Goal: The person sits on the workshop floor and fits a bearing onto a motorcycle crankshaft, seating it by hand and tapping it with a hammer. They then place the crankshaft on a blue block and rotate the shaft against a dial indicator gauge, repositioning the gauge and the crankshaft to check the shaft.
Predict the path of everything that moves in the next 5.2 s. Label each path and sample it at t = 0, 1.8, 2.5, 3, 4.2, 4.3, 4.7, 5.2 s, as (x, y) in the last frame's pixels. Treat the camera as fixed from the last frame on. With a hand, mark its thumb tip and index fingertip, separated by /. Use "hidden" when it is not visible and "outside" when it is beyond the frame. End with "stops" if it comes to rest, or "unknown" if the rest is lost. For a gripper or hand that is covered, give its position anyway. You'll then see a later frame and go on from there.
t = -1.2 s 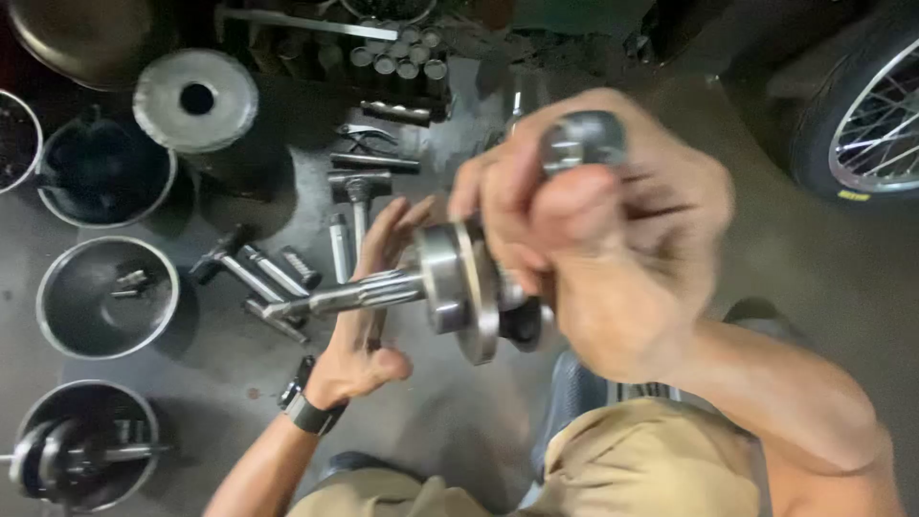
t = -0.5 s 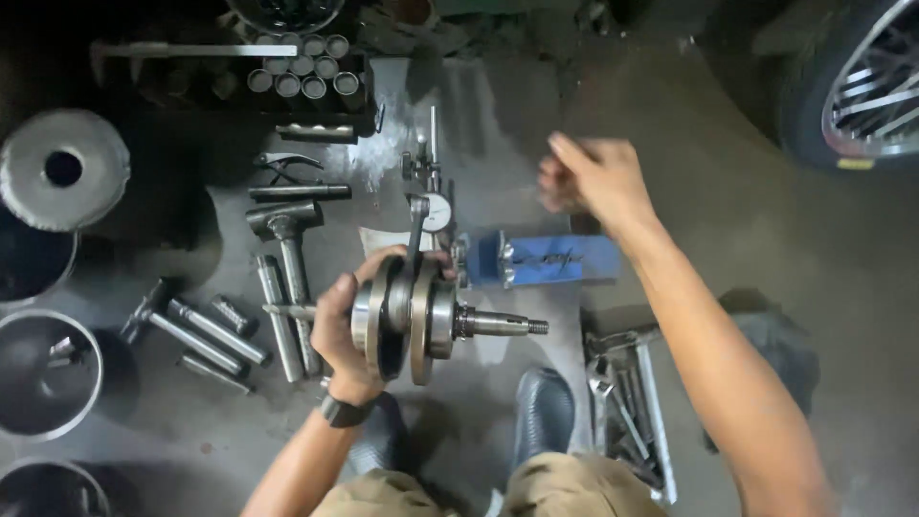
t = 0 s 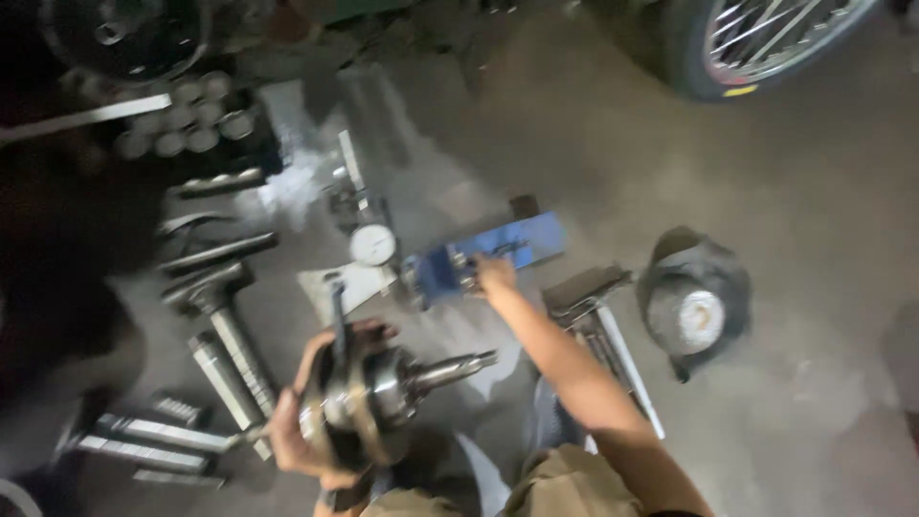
steel crankshaft with connecting rod: (353, 402) hidden (481, 397) (439, 305) (430, 283) stops
right hand: (473, 251)/(475, 267) (466, 277)/(442, 239) (523, 310)/(492, 323) (459, 270)/(444, 269) (543, 224)/(538, 231) (504, 260)/(508, 249) (439, 303)/(429, 255) (447, 303)/(435, 259)

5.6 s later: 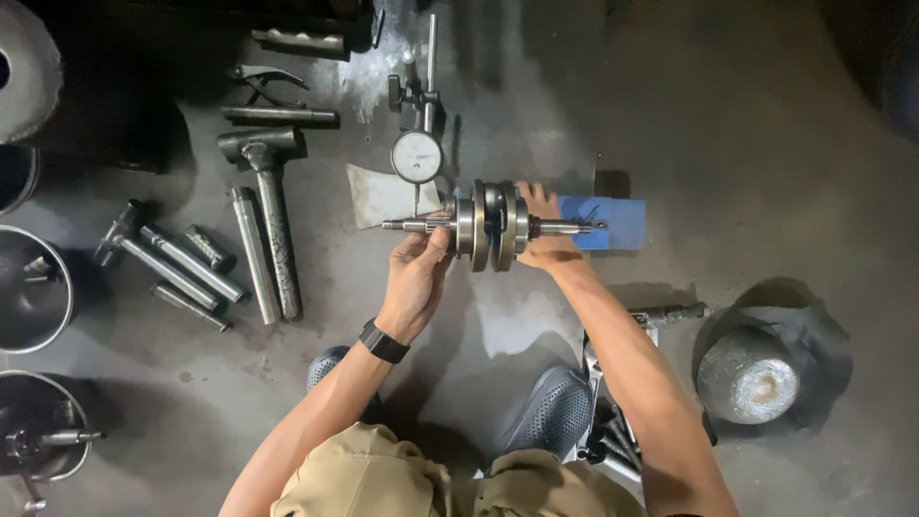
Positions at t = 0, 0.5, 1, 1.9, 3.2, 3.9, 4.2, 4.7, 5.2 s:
right hand: (500, 240)/(507, 196) (597, 224)/(608, 203) (541, 227)/(553, 201) (498, 240)/(502, 193) (553, 219)/(548, 192) (496, 246)/(504, 200) (495, 243)/(500, 201) (493, 250)/(504, 197) (498, 237)/(505, 193)

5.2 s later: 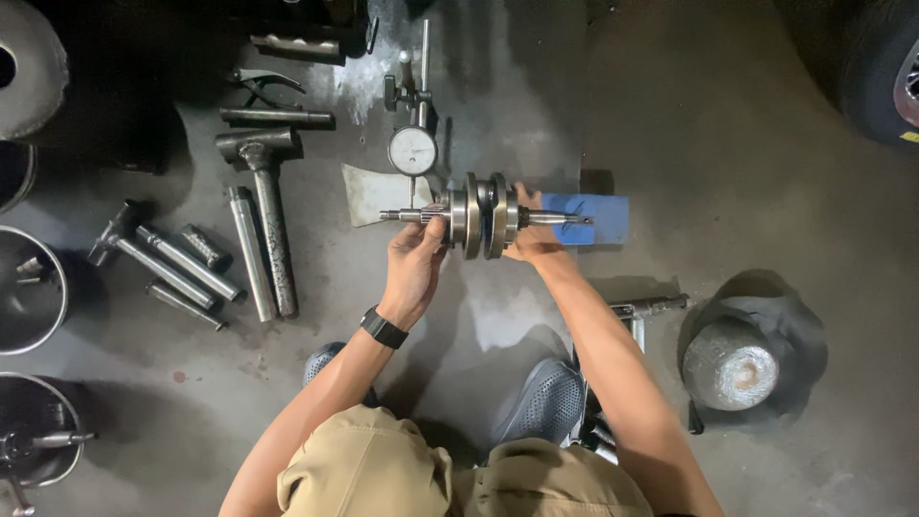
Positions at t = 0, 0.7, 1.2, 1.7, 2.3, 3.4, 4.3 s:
steel crankshaft with connecting rod: (484, 215) (482, 212) (484, 211) (498, 231) (505, 239) (495, 235) (491, 230)
left hand: (438, 221)/(448, 213) (437, 218)/(447, 209) (438, 219)/(449, 212) (466, 252)/(457, 229) (478, 262)/(470, 237) (463, 259)/(459, 238) (436, 252)/(451, 234)
right hand: (497, 231)/(505, 188) (548, 223)/(543, 211) (524, 215)/(530, 214) (570, 218)/(566, 241) (573, 247)/(570, 226) (560, 243)/(557, 240) (551, 252)/(553, 221)

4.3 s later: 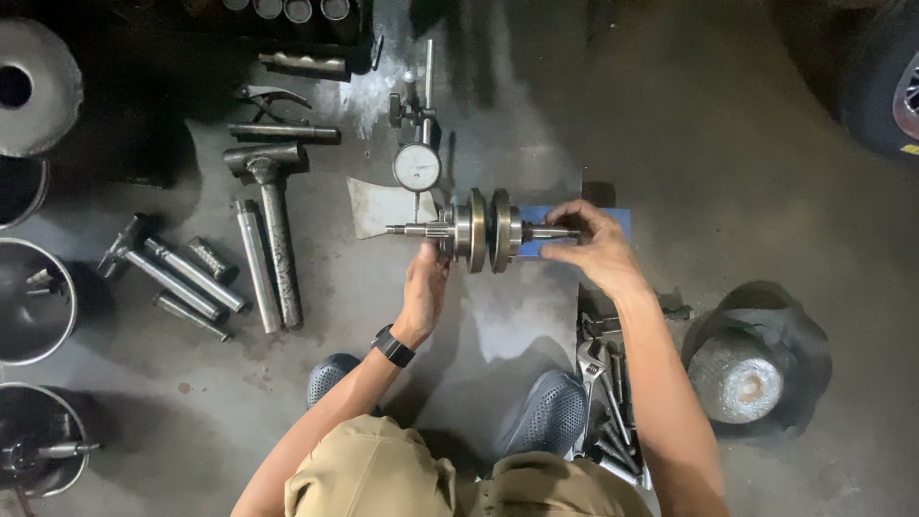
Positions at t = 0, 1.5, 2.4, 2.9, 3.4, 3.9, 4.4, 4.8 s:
steel crankshaft with connecting rod: (488, 230) (496, 229) (496, 229) (496, 229) (500, 255) (514, 261) stops
dial indicator gauge on magnetic stand: (416, 161) (423, 163) (426, 161) (425, 180) (427, 185) (443, 194) stops
left hand: (435, 252)/(450, 234) (455, 140)/(455, 164) (438, 135)/(451, 156) (404, 161)/(427, 162) (419, 176)/(394, 106) (436, 174)/(414, 117) stops
right hand: (548, 251)/(549, 220) (538, 281)/(542, 272) (544, 279)/(547, 271) (605, 204)/(605, 201) (602, 234)/(589, 239) (590, 250)/(584, 267) (584, 261)/(579, 269) (583, 261)/(574, 256)

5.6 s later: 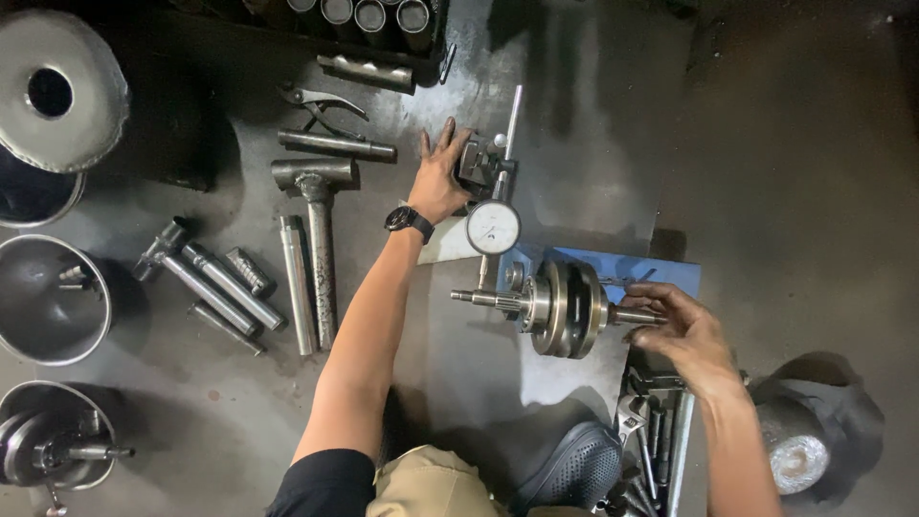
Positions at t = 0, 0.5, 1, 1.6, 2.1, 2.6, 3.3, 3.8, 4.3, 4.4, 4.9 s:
steel crankshaft with connecting rod: (564, 307) (564, 306) (565, 309) (562, 308) (561, 308) (560, 308) (554, 308) (551, 301) (558, 315) (562, 326) (600, 415)
left hand: (483, 192)/(471, 129) (484, 194)/(471, 128) (484, 194)/(471, 128) (484, 197)/(471, 129) (484, 195)/(471, 129) (482, 200)/(473, 129) (476, 185)/(463, 123) (476, 304)/(474, 281) (489, 301)/(501, 287) (492, 306)/(501, 287) (373, 322)/(380, 300)
right hand: (630, 337)/(631, 303) (647, 306)/(651, 323) (628, 335)/(629, 308) (628, 333)/(630, 311) (646, 309)/(640, 330) (628, 332)/(630, 313) (584, 215)/(575, 199) (524, 212)/(523, 238) (539, 215)/(551, 200) (564, 238)/(574, 209) (633, 403)/(640, 383)

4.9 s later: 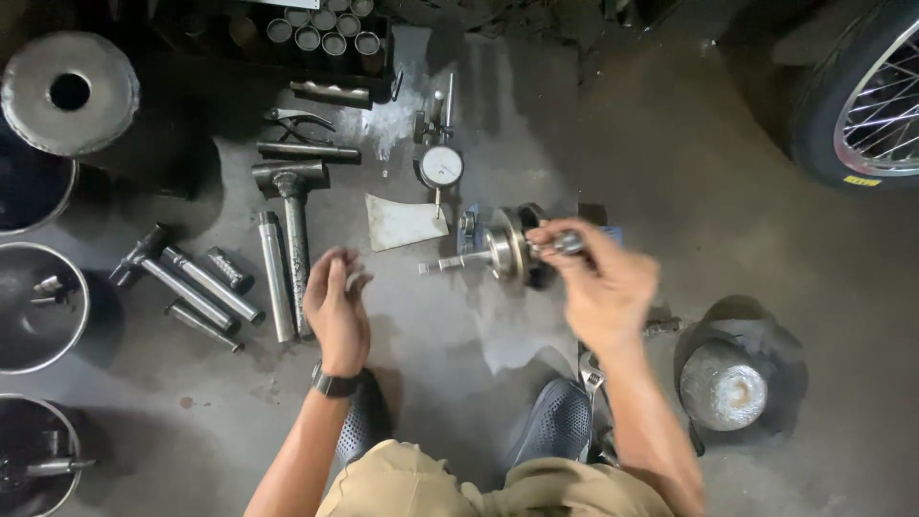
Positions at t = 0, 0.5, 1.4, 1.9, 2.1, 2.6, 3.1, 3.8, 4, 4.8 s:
steel crankshaft with connecting rod: (518, 247) (510, 265) (502, 255) (499, 254) (500, 254) (500, 256) (503, 263) stops
dial indicator gauge on magnetic stand: (441, 161) (441, 161) (441, 161) (441, 161) (441, 161) (441, 161) (429, 190) (444, 205) stops
left hand: (347, 265)/(352, 251) (458, 210)/(504, 210) (456, 269)/(461, 277) (453, 265)/(460, 263) (452, 264)/(460, 258) (405, 228)/(399, 205) (413, 180)/(401, 129) (435, 186)/(413, 135) stops
right hand: (544, 247)/(545, 227) (614, 287)/(613, 245) (553, 231)/(552, 217) (544, 229)/(545, 220) (547, 235)/(547, 226) (552, 255)/(549, 260) (567, 241)/(556, 255) (556, 261)/(554, 273) (553, 266)/(552, 267) (549, 271)/(548, 255)

